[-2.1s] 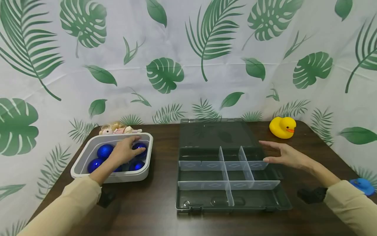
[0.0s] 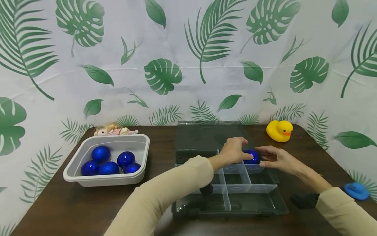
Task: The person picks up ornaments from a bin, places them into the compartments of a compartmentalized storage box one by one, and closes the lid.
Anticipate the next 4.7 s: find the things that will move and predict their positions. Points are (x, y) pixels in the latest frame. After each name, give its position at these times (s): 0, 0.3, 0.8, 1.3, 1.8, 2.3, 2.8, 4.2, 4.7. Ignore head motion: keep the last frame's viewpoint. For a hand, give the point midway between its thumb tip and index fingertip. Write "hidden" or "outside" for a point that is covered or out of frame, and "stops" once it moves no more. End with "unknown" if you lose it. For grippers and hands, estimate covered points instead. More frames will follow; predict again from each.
matte blue ball ornament: (133, 169) (133, 169) (133, 169) (132, 167) (132, 153) (206, 146) (230, 153) (231, 160) (231, 160)
left hand: (252, 150) (229, 143) (149, 150) (139, 167) (138, 149) (209, 143) (234, 150) (145, 141) (130, 153)

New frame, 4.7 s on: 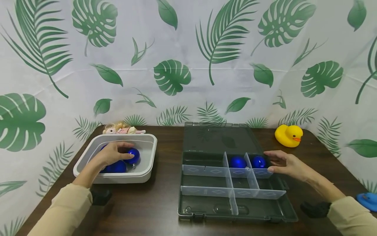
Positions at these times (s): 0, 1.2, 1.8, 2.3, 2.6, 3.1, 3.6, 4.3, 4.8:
shiny blue ball ornament: (132, 156) (194, 150) (198, 160) stops
glittery blue ball ornament: (117, 168) (117, 168) (117, 168) (117, 168) (117, 168) (121, 167) (126, 153) (214, 152) (268, 167)
left hand: (137, 151) (194, 148) (198, 157) (163, 153) (129, 155) (124, 164) (129, 149) (213, 147) (264, 161)

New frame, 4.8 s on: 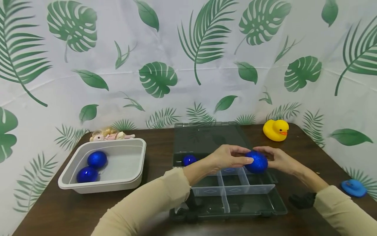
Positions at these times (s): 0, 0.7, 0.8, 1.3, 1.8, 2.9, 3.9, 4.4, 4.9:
glittery blue ball ornament: (256, 162) (256, 174) (257, 175) stops
glittery blue ball ornament: (97, 160) (97, 160) (97, 160) (97, 160) (97, 160) (106, 158) (216, 151) (235, 166) (232, 178)
left hand: (252, 157) (255, 168) (255, 168) (226, 160) (120, 144) (109, 153) (215, 145) (236, 161) (229, 167)

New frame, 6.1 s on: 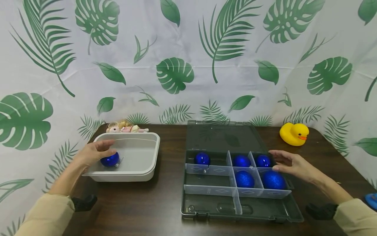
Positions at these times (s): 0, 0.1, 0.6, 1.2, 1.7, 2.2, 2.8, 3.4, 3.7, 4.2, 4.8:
shiny blue ball ornament: (110, 158) (111, 158) (118, 157) (175, 159) (199, 172) (202, 175) (201, 178) (205, 179) stops
left hand: (118, 146) (117, 149) (122, 152) (174, 153) (199, 168) (202, 173) (203, 175) (199, 167) (191, 155) (187, 152) (194, 129)
right hand: (274, 159) (273, 159) (273, 159) (273, 160) (273, 160) (273, 159) (274, 160) (274, 160) (274, 160) (274, 159) (270, 135)

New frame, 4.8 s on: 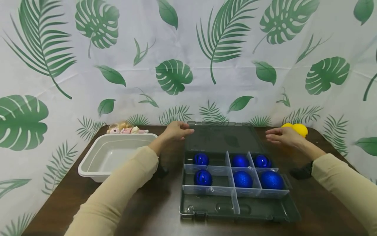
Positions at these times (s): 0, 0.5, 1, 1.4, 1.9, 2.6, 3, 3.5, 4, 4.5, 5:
gray compartment storage box with lid: (232, 176) (232, 174) (232, 173) (233, 169) (236, 173) (235, 162) (231, 151) stops
left hand: (193, 130) (190, 132) (188, 133) (189, 122) (186, 140) (191, 158) (192, 151) stops
right hand: (268, 135) (261, 137) (264, 134) (272, 127) (296, 144) (283, 155) (274, 147) (273, 148) (269, 149) (211, 177) (209, 177)

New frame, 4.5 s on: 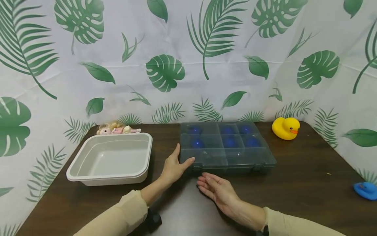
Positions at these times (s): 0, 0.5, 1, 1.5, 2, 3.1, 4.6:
right hand: (207, 175) (204, 175) (204, 176) (200, 175) (197, 167) (267, 174) (266, 170)

